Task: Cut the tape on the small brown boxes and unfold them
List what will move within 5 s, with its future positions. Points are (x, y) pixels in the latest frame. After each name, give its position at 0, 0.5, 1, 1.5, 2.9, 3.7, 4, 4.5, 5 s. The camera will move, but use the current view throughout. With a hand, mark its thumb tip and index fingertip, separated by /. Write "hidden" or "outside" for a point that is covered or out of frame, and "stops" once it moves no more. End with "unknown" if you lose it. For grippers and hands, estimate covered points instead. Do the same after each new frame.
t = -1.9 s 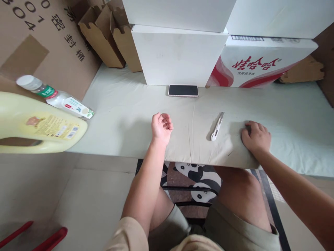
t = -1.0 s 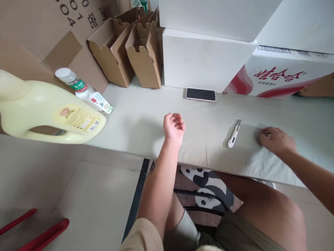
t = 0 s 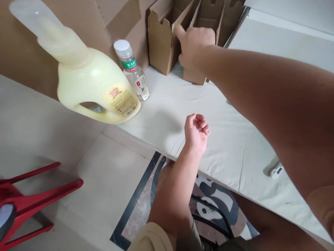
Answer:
small brown cardboard box: (202, 38) (198, 34) (209, 41) (232, 72) (284, 147) (280, 158) (270, 151) (269, 154) (264, 149)
small brown cardboard box: (167, 35) (165, 32) (177, 42) (195, 85) (210, 87) stops
left hand: (196, 114)/(201, 121) (197, 115)/(201, 121) (204, 119)/(208, 125) (214, 121)/(218, 130) (279, 133)/(264, 125) (282, 160)/(269, 152) (276, 156)/(259, 129) (272, 155)/(265, 129) (250, 142)/(261, 137)
right hand: (168, 51)/(182, 31) (176, 47)/(181, 29) (193, 47)/(202, 56) (247, 104)/(236, 81) outside outside outside outside outside

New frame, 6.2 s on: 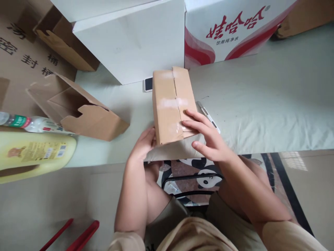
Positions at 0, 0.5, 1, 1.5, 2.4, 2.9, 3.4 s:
small brown cardboard box: (174, 105) (156, 131) (159, 135) (165, 135) (180, 140) stops
white utility knife: (209, 117) (209, 117) (207, 115) (206, 119) (210, 141) (201, 145) (194, 148)
right hand: (190, 145)/(180, 123) (179, 157)/(168, 151) (206, 120)/(208, 115) (208, 124)/(200, 112) (206, 157)/(202, 131) unknown

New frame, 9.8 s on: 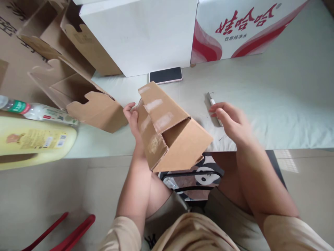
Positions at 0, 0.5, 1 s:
small brown cardboard box: (170, 130) (174, 121) (184, 101)
white utility knife: (214, 108) (208, 100) hidden
right hand: (211, 110)/(207, 110) (212, 123)/(198, 106) (203, 122)/(221, 92)

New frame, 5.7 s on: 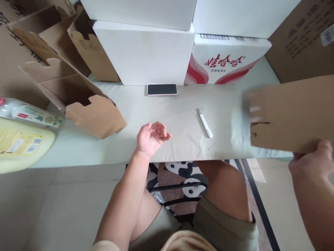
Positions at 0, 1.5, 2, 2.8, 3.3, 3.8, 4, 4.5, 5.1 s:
small brown cardboard box: (76, 99) (76, 99) (76, 99) (76, 99) (85, 111) (161, 133) (168, 130) (173, 131) (174, 135)
left hand: (153, 121)/(163, 127) (143, 122)/(152, 130) (145, 122)/(154, 129) (73, 142)/(87, 150) (53, 144)/(70, 146) (104, 128)/(129, 119) (116, 121)/(135, 124) (144, 112)/(139, 101) (146, 115)/(151, 111)

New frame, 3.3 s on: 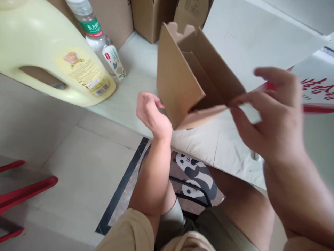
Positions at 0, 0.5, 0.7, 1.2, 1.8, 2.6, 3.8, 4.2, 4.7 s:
small brown cardboard box: (193, 78) (254, 137) (248, 135) (245, 138) (243, 141) (228, 129) (248, 119) (244, 128) (253, 131)
left hand: (145, 96)/(156, 106) (214, 106)/(220, 106) (219, 103)/(217, 113) (236, 105)/(224, 90) (236, 110)/(235, 107) (211, 97)/(212, 95) (228, 107)/(220, 118) (220, 129)/(217, 113) unknown
right hand: (232, 109)/(225, 104) (279, 149)/(315, 139) (272, 143)/(305, 136) (298, 168)/(278, 151) (280, 159)/(269, 151) (276, 151)/(255, 139) (262, 149)/(272, 132) (272, 157)/(278, 134) (275, 158)/(271, 133)

